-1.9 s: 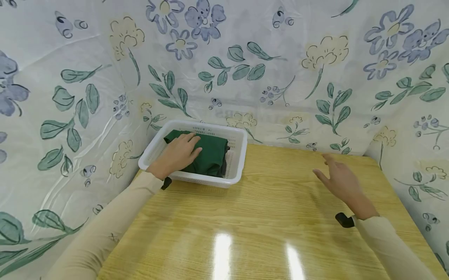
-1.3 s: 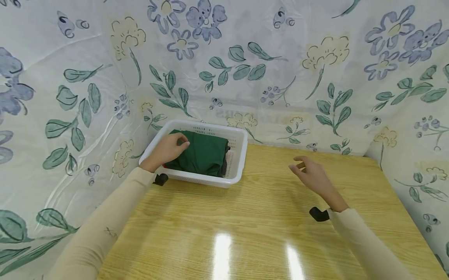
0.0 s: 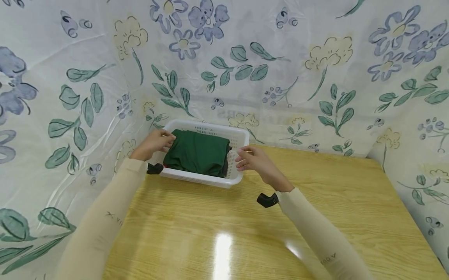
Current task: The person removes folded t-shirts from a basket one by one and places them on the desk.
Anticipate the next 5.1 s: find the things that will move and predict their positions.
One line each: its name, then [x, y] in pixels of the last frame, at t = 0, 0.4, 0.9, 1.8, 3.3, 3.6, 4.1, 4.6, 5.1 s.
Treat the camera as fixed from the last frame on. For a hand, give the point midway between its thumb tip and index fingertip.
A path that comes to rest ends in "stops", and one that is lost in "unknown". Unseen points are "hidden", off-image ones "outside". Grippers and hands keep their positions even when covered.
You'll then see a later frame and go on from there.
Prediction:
left hand: [164, 137] [164, 138] [165, 140] [168, 142] [172, 143] [174, 142] [177, 141] [178, 147] [176, 141]
right hand: [227, 151] [216, 148] [212, 144] [210, 142] [203, 146] [203, 146] [201, 148] [200, 147] [204, 143]

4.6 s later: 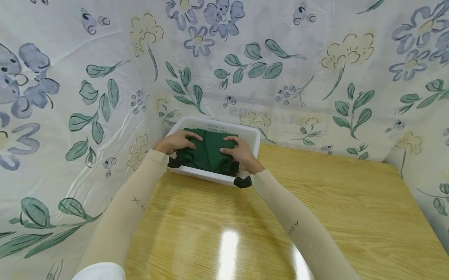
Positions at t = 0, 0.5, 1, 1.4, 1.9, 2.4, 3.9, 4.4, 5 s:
folded green t-shirt: [207, 150] [209, 149] [218, 144] [228, 143] [242, 143] [261, 145] [301, 160] [300, 164] [295, 165]
left hand: [188, 144] [187, 138] [196, 134] [203, 134] [217, 135] [236, 137] [278, 150] [277, 155] [272, 155]
right hand: [211, 144] [215, 141] [225, 137] [235, 137] [250, 138] [270, 140] [304, 156] [300, 160] [295, 160]

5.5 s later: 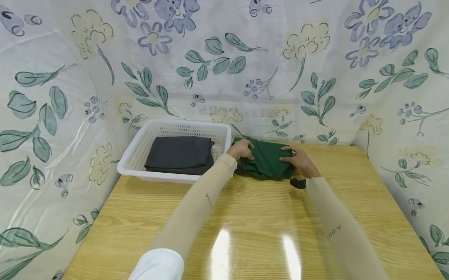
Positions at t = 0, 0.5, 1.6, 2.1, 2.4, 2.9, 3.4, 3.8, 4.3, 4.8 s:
left hand: [243, 152] [241, 150] [207, 138] [182, 142] [172, 142] [158, 140] [149, 141] [147, 142] [147, 147] [150, 145]
right hand: [268, 153] [274, 152] [258, 141] [238, 138] [225, 138] [205, 140] [191, 147] [190, 146] [186, 149] [186, 146]

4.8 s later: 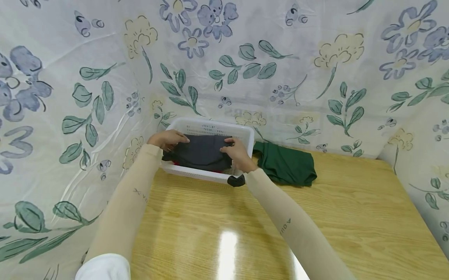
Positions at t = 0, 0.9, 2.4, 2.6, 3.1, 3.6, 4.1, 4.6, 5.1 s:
folded dark gray t-shirt: [202, 152] [203, 152] [209, 141] [212, 141] [223, 139] [233, 139] [246, 138] [261, 136] [275, 140]
left hand: [178, 141] [181, 146] [184, 133] [186, 133] [196, 133] [205, 131] [216, 129] [229, 128] [243, 132]
right hand: [211, 144] [206, 146] [215, 135] [219, 134] [230, 134] [242, 134] [255, 133] [270, 133] [285, 135]

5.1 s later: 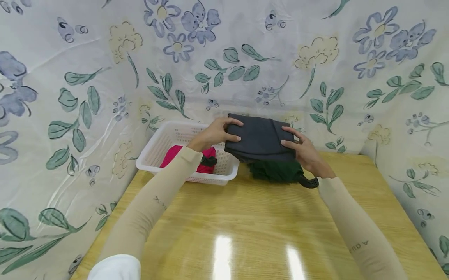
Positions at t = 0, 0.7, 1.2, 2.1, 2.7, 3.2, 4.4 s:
folded dark gray t-shirt: [260, 138] [277, 140] [291, 142] [308, 145] [324, 154] [335, 160] [333, 169]
left hand: [230, 132] [248, 133] [260, 136] [278, 141] [292, 150] [302, 154] [297, 163]
right hand: [270, 134] [287, 137] [298, 139] [314, 143] [329, 149] [340, 154] [335, 164]

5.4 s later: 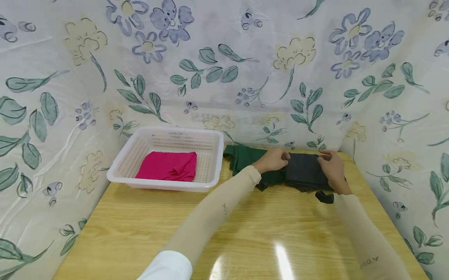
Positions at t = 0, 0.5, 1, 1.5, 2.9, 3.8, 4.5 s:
left hand: [276, 160] [269, 155] [255, 149] [234, 142] [179, 134] [154, 139] [146, 152]
right hand: [306, 153] [288, 148] [269, 149] [251, 148] [202, 152] [171, 156] [171, 163]

